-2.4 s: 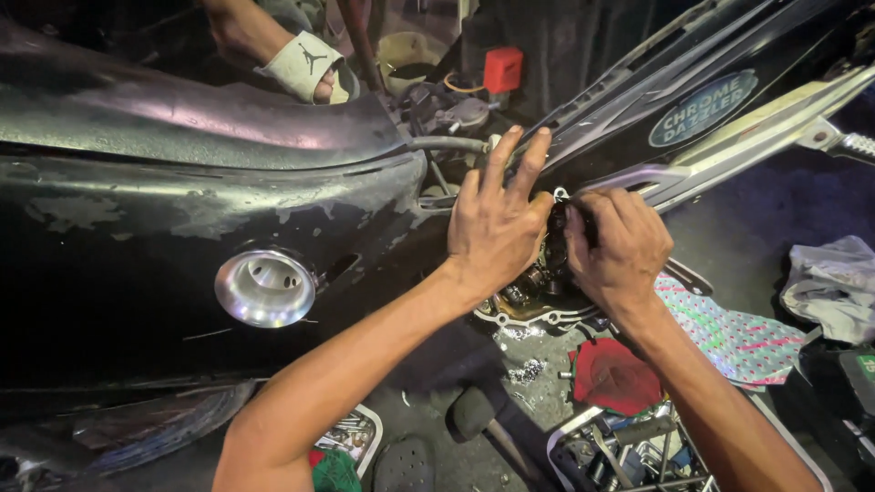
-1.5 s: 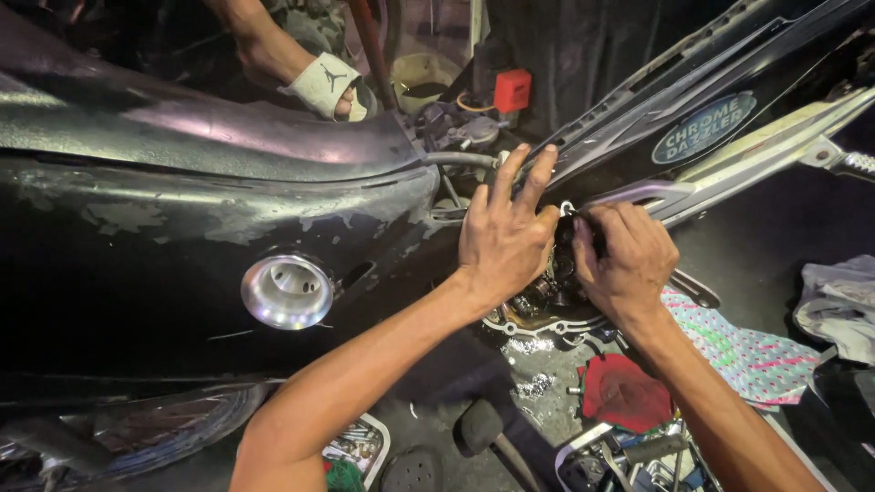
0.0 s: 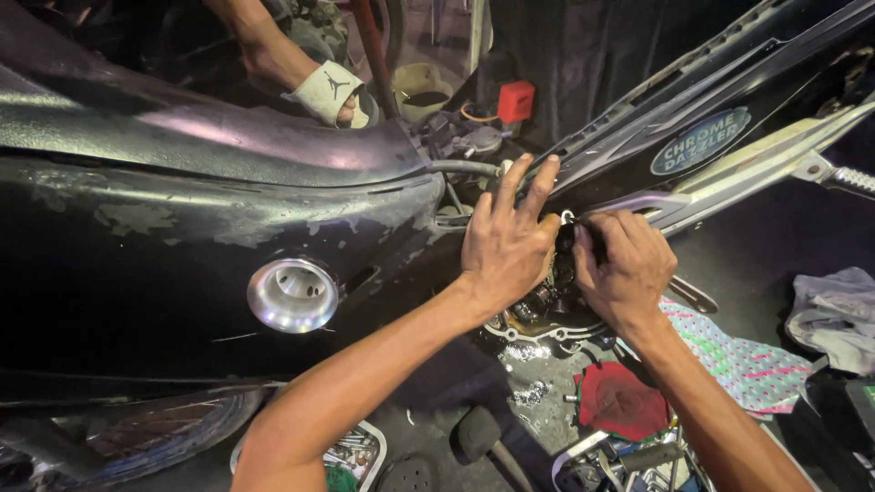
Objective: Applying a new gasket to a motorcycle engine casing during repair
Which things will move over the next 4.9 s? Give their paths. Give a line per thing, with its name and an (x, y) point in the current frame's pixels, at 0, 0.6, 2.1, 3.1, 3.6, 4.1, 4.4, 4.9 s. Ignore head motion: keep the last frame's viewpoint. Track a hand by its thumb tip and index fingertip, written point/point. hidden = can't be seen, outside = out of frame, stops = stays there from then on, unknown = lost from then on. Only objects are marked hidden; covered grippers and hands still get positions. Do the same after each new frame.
thin metal scraper blade: (685, 291) (688, 290) (683, 293) (692, 229) (687, 238) stops
right hand: (580, 230)/(588, 226) (580, 230)/(589, 227) (586, 227)/(589, 218) (598, 222)/(587, 214) stops

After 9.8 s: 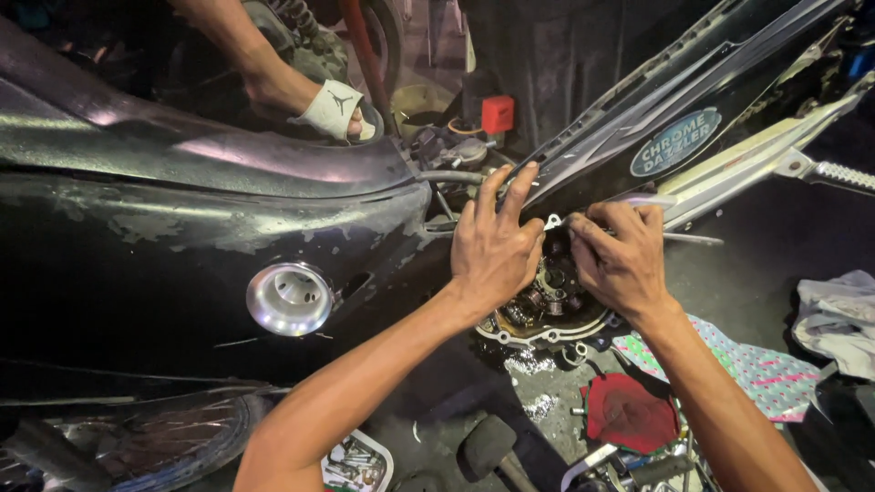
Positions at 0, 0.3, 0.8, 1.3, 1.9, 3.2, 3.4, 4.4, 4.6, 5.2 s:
thin metal scraper blade: (671, 236) (674, 244) (682, 262) (667, 285) (669, 286) (668, 285) (669, 285) (671, 312) stops

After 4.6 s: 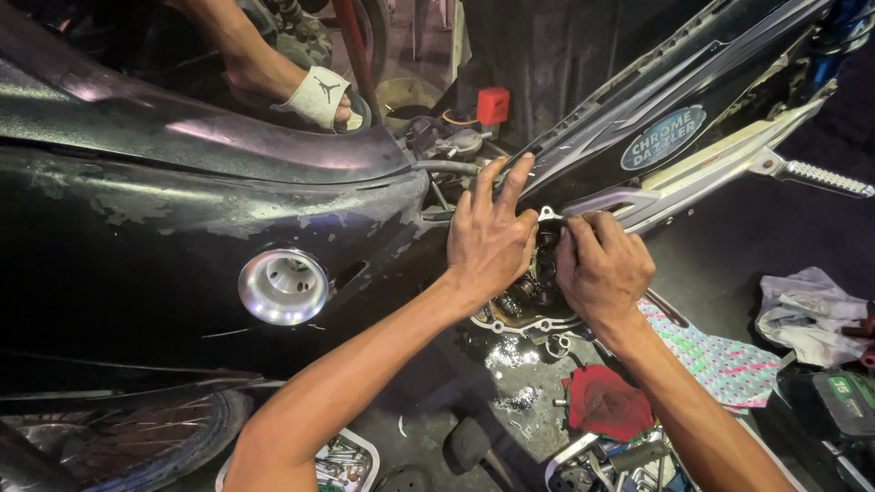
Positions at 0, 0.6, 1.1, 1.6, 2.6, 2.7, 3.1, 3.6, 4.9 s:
thin metal scraper blade: (656, 301) (657, 302) (657, 302) (656, 301) (656, 299) (655, 298) (655, 298) (655, 301) (556, 229)

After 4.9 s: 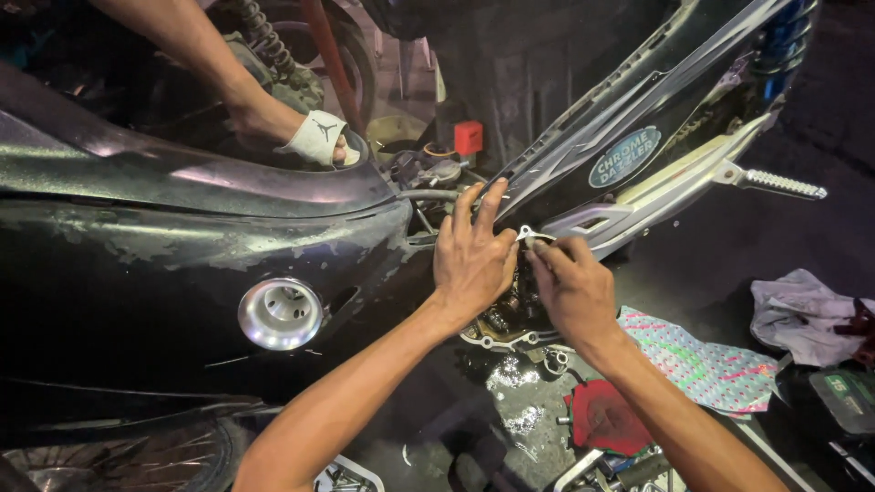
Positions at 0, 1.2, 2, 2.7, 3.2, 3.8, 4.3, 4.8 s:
thin metal scraper blade: (533, 246) (538, 246) (537, 245) (539, 245) (536, 244) (534, 245) (535, 243) (559, 246)
right hand: (533, 254)/(534, 247) (538, 256)/(540, 256) (539, 256)/(540, 254) (540, 256)/(540, 252) (537, 256)/(540, 254) (533, 257)/(536, 250) (536, 256)/(538, 251) (559, 258)/(565, 257)

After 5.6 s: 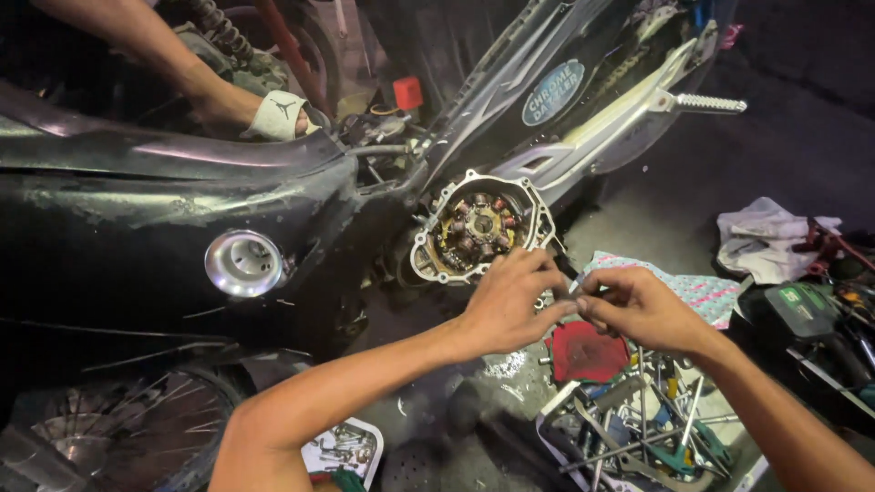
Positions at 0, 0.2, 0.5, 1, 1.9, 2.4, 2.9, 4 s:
thin metal scraper blade: (576, 287) (575, 330) (552, 341) (505, 212) (450, 185) (449, 187) (454, 193) (491, 225)
left hand: (572, 309)/(562, 302) (570, 339)/(567, 337) (541, 342)/(538, 343) (417, 271)/(400, 248) (405, 233)/(412, 224) (407, 233)/(411, 224) (405, 235)/(411, 223) (434, 237)/(427, 220)
right hand: (579, 303)/(581, 311) (580, 342)/(576, 348) (560, 353)/(552, 360) (510, 221)/(511, 207) (456, 191)/(454, 189) (454, 194)/(453, 190) (463, 208)/(462, 163) (448, 233)/(451, 232)

